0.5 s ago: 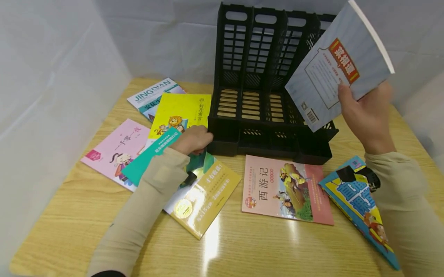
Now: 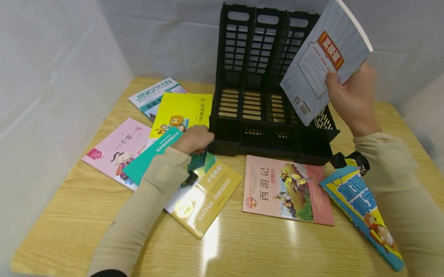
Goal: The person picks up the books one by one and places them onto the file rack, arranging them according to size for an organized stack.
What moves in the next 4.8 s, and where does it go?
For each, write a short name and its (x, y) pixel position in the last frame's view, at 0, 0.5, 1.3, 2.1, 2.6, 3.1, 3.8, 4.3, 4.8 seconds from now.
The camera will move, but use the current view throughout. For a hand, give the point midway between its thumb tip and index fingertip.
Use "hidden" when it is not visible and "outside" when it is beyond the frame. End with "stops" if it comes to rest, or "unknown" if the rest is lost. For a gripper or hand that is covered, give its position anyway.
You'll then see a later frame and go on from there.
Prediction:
pale blue book with red title banner: (324, 63) (310, 66) (290, 77) (285, 77) (284, 76) (286, 73) (282, 74) (280, 76) (280, 79)
right hand: (320, 59) (307, 61) (289, 69) (281, 68) (278, 68) (278, 66) (274, 66) (271, 72) (269, 87)

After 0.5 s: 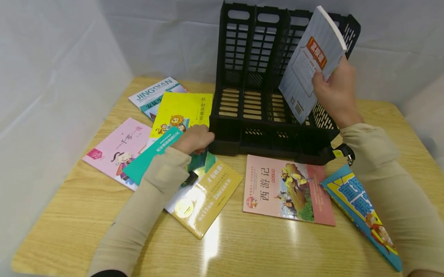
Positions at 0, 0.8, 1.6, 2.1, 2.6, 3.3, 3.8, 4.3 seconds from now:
pale blue book with red title banner: (311, 65) (291, 76) (285, 76) (285, 75) (286, 72) (283, 73) (280, 75) (281, 78)
right hand: (308, 60) (289, 68) (281, 67) (278, 67) (278, 65) (274, 65) (272, 72) (270, 86)

